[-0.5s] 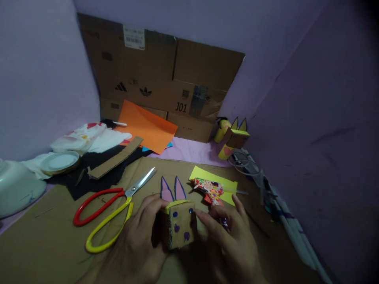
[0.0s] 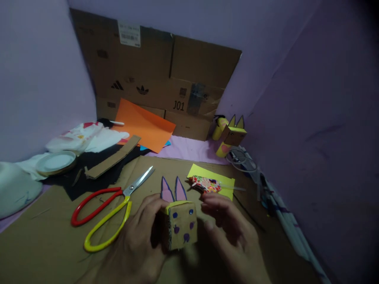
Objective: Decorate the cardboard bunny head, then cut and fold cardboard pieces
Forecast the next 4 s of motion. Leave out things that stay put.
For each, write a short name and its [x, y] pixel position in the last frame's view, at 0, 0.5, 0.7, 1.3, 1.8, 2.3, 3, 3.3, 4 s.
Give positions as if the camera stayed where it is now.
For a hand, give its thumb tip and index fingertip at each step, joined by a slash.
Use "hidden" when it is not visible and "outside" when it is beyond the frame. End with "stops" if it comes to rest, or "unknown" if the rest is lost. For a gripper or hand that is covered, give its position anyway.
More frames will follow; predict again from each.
cardboard bunny head with pink ears: [181, 222] [184, 232] [184, 232] [183, 233] [183, 232] [184, 230] [181, 223] [183, 230] [183, 231]
left hand: [162, 232]/[168, 208] [156, 240]/[177, 214] [156, 240]/[178, 215] [156, 241]/[177, 215] [156, 241]/[177, 215] [160, 237]/[177, 212] [165, 232]/[173, 209] [154, 238]/[173, 211] [156, 238]/[174, 213]
right hand: [208, 221]/[203, 207] [205, 232]/[203, 205] [205, 232]/[203, 205] [205, 230]/[204, 205] [205, 230]/[204, 205] [207, 228]/[206, 204] [207, 230]/[197, 219] [203, 226]/[199, 213] [203, 227]/[198, 218]

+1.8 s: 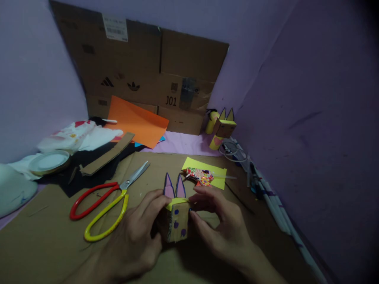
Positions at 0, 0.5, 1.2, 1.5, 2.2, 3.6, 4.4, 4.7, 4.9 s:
left hand: [153, 228]/[171, 202] [156, 224]/[171, 200] [161, 219]/[167, 198] [151, 225]/[168, 199] [153, 225]/[169, 201] [161, 224]/[170, 202] [168, 229]/[168, 201] [165, 227]/[174, 207] [163, 228]/[175, 207]
right hand: [196, 214]/[195, 191] [199, 212]/[197, 190] [198, 214]/[189, 204] [195, 210]/[191, 199] [195, 211]/[190, 204] [203, 200]/[198, 200] [200, 202]/[201, 181] [198, 216]/[198, 192] [199, 217]/[199, 193]

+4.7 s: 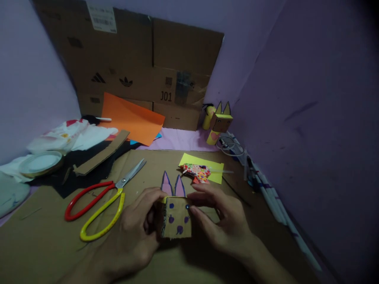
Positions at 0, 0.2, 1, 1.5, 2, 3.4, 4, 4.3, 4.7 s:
cardboard bunny head with pink ears: [176, 215] [176, 216] [177, 218] [176, 212] [171, 200] [173, 217] [176, 216] stops
left hand: [161, 224]/[170, 204] [159, 225]/[171, 203] [156, 227]/[171, 204] [161, 225]/[166, 200] [172, 218]/[162, 189] [157, 216]/[167, 219] [160, 214]/[165, 218] stops
right hand: [194, 212]/[193, 188] [195, 213]/[194, 188] [195, 210]/[194, 190] [203, 192]/[200, 192] [205, 190]/[206, 204] [170, 233]/[173, 193] stops

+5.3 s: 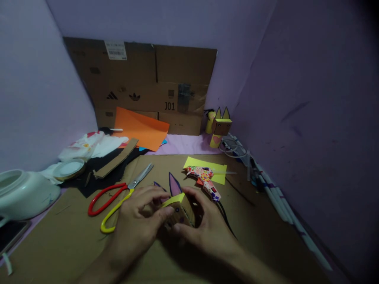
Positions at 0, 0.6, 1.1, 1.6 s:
left hand: [166, 204]/[167, 199] [181, 211]/[173, 184] stops
right hand: [175, 226]/[179, 191] [189, 206]/[186, 187] [194, 205]/[189, 188] [193, 201]/[188, 185]

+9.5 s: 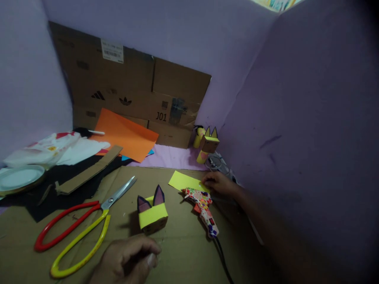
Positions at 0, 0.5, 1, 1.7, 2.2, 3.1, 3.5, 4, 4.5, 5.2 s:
right hand: [200, 183]/[201, 184] [195, 186]/[199, 187] [193, 216]/[196, 222] [163, 282]/[178, 248] outside/[170, 250] [161, 280]/[165, 272] [163, 272]/[168, 264] [160, 275]/[165, 269] [162, 277]/[164, 262] [165, 273]/[170, 263]

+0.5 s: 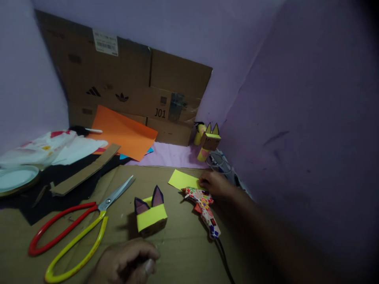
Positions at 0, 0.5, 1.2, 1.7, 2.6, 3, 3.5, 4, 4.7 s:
right hand: [196, 185]/[200, 186] [194, 218]/[197, 225] outside/[178, 252] outside/[169, 254] outside/[164, 278] [161, 281]/[168, 269] [158, 283]/[164, 274] outside/[163, 267] [163, 282]/[169, 269]

